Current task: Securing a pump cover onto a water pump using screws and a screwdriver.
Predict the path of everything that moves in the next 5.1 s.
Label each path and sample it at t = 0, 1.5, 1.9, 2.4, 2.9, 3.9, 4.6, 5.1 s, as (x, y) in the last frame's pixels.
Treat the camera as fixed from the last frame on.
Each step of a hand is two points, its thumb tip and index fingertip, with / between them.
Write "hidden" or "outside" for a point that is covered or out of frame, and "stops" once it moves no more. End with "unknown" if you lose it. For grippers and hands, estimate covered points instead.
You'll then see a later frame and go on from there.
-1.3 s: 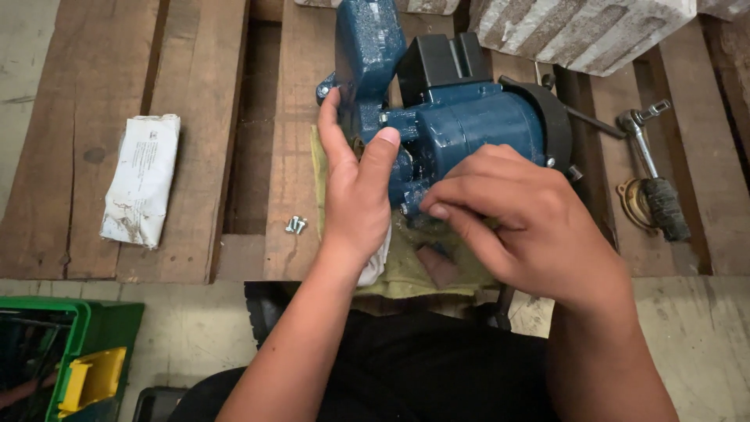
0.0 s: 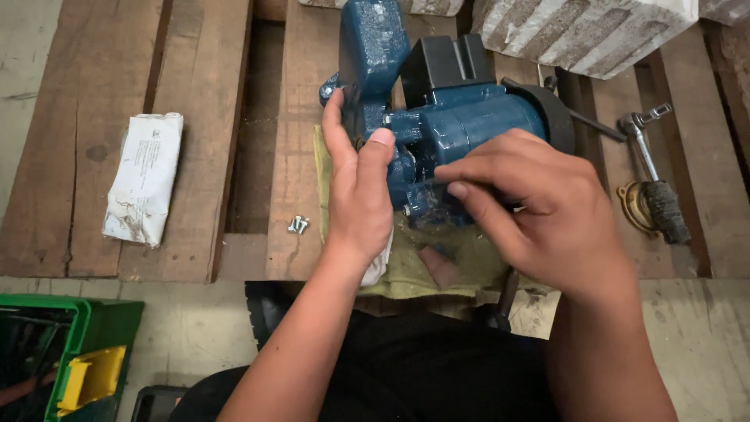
blue water pump: (443, 124) (419, 121) (419, 120) (415, 118) stops
left hand: (376, 133)/(339, 92) (363, 130)/(338, 95) stops
right hand: (450, 185)/(439, 177) (418, 161)/(400, 147) (419, 161)/(404, 151) (423, 165)/(407, 141) (429, 155)/(406, 138) (452, 178)/(440, 149) (450, 184)/(431, 155) (448, 178)/(431, 150)

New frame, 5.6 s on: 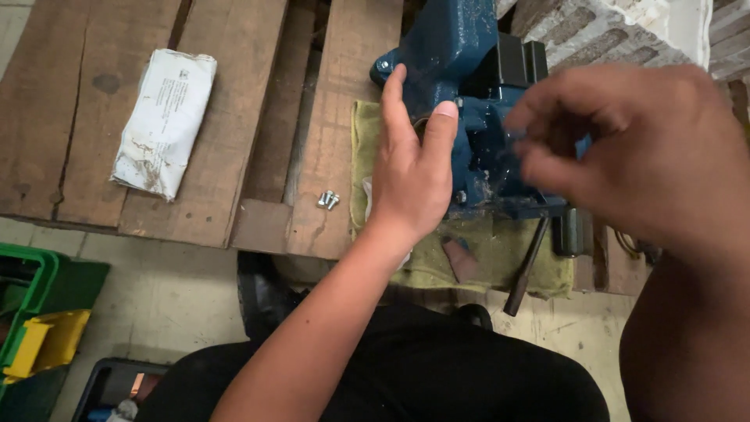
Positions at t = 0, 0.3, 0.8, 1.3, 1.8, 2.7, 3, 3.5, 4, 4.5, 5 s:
thin metal rod: hidden hidden (491, 128) (485, 132) (491, 131) (506, 140) (510, 178) (497, 182) (494, 177) (497, 188) (502, 179)
left hand: (443, 107)/(400, 69) (443, 106)/(400, 68) (442, 107)/(400, 67) (442, 107)/(401, 68) (442, 109)/(399, 69) (443, 107)/(399, 69) (468, 116)/(400, 67) stops
right hand: (523, 145)/(515, 129) (518, 149)/(516, 130) (513, 123)/(507, 113) (499, 125)/(495, 126) (512, 122)/(502, 122) (535, 147)/(528, 146) (518, 189)/(515, 174) (505, 188)/(509, 181) (503, 173)/(508, 166) (506, 183)/(512, 183) (515, 167)/(520, 167)

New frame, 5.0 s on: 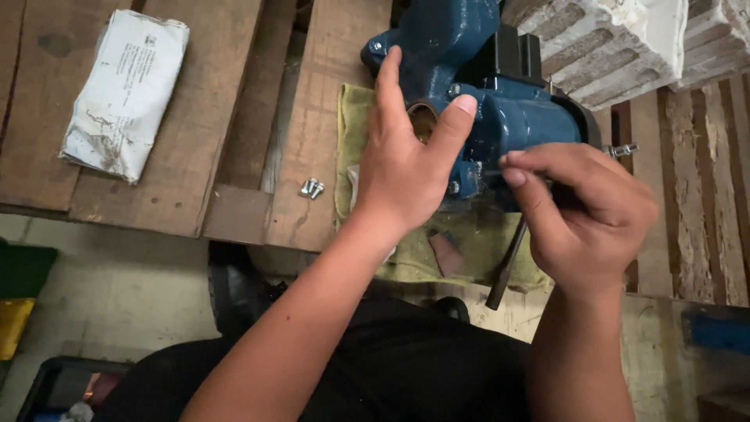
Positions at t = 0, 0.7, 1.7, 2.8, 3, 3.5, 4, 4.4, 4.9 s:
blue water pump: (489, 102) (489, 102) (485, 100) (516, 135) (518, 135) (520, 133) (519, 134) (519, 139) (520, 141)
thin metal rod: (496, 172) (511, 178) (529, 235) (485, 219) (462, 221) (470, 214) (454, 218) (466, 212) (471, 214)
left hand: (463, 105)/(394, 50) (460, 104)/(393, 48) (460, 103)/(393, 51) (485, 157)/(414, 82) stops
right hand: (509, 160)/(515, 160) (528, 162)/(534, 157) (528, 251)/(547, 249) (495, 230)/(491, 224) (463, 237)/(473, 248) (474, 235)/(481, 238) (448, 239)/(464, 234) (474, 227)/(476, 224) (483, 230)/(480, 231)

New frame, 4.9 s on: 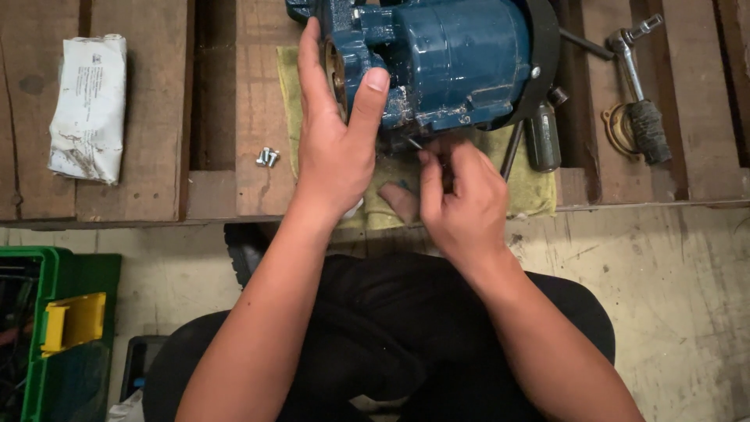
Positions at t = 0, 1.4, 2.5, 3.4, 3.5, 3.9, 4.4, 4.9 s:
blue water pump: (427, 49) (430, 62) (424, 47) (420, 38) (421, 37) (420, 37) (416, 37) (405, 29)
thin metal rod: (417, 145) (431, 137) (417, 140) (410, 129) (410, 128) (402, 121) (401, 136) (462, 86)
left hand: (372, 78)/(310, 24) (372, 80)/(312, 27) (372, 80)/(309, 23) (380, 84)/(312, 19) (380, 84)/(310, 19) (380, 83)/(310, 21) (380, 82)/(309, 20) (402, 119)/(305, 24)
right hand: (433, 159)/(432, 161) (437, 150)/(441, 148) (428, 154)/(434, 161) (419, 154)/(419, 146) (421, 153)/(421, 145) (409, 147)/(409, 140) (416, 158)/(412, 149) (494, 99)/(488, 86)

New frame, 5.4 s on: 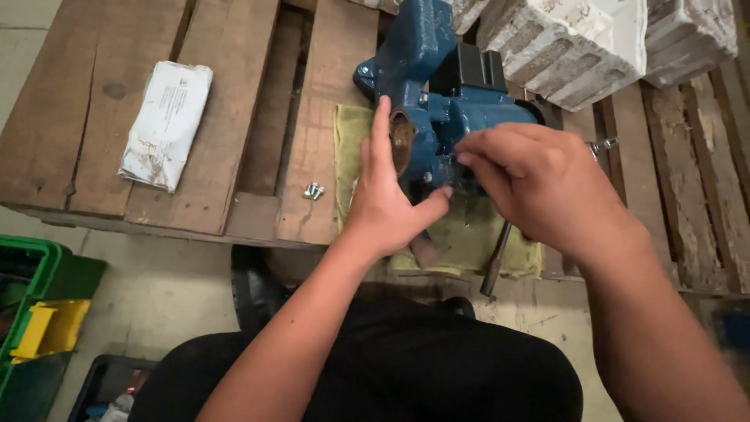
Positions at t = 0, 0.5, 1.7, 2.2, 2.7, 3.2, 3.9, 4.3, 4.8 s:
blue water pump: (455, 120) (456, 121) (456, 117) (455, 113) (461, 108) (455, 107) (455, 112) (462, 119) (460, 139)
thin metal rod: (451, 156) (460, 162) hidden (440, 137) hidden hidden hidden (574, 146) (598, 130)
left hand: (447, 189)/(385, 97) (447, 191)/(385, 99) (453, 188)/(384, 97) (445, 188)/(384, 101) (459, 184)/(382, 94) (464, 188)/(383, 99) (451, 185)/(378, 94) (459, 142)/(372, 114) (431, 177)/(384, 106)
right hand: (467, 159)/(463, 154) (474, 161)/(471, 160) (457, 177)/(459, 177) (447, 132)/(446, 127) (442, 149)/(448, 154) (435, 138)/(442, 138) (480, 168)/(467, 162) (621, 143)/(596, 151) (601, 149)/(574, 163)

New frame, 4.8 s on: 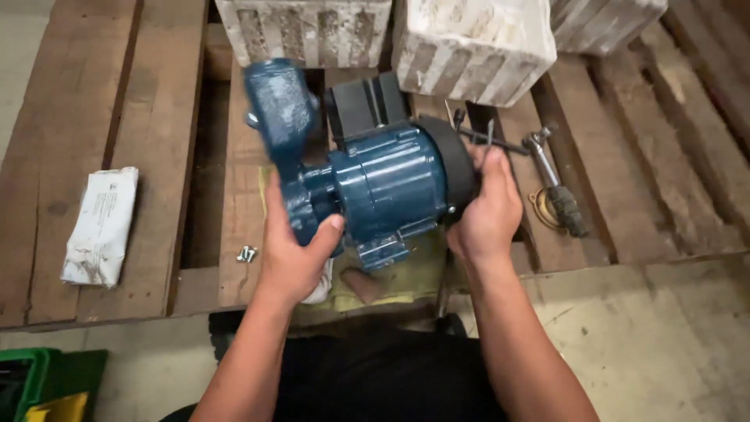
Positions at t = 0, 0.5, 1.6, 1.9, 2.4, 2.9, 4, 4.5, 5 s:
blue water pump: (357, 176) (362, 179) (355, 182) (356, 180) (358, 181) (331, 173) (314, 168) (358, 157) (383, 168)
thin metal rod: (490, 134) (488, 130) (506, 167) (524, 183) hidden hidden hidden hidden hidden
left hand: (337, 218)/(282, 163) (354, 255)/(285, 162) (363, 236)/(330, 174) (365, 234)/(334, 172) (364, 235)/(333, 172) (319, 199)/(289, 154) (270, 166)/(250, 171) (310, 168)/(296, 157) (337, 167)/(315, 139)
right hand: (501, 151)/(477, 170) (492, 144)/(467, 161) (526, 175)/(527, 161) (549, 156)/(526, 163) (450, 189)/(453, 153) (522, 186)/(500, 165) (448, 245)/(465, 186) (451, 240)/(494, 114) (416, 222)/(464, 125)

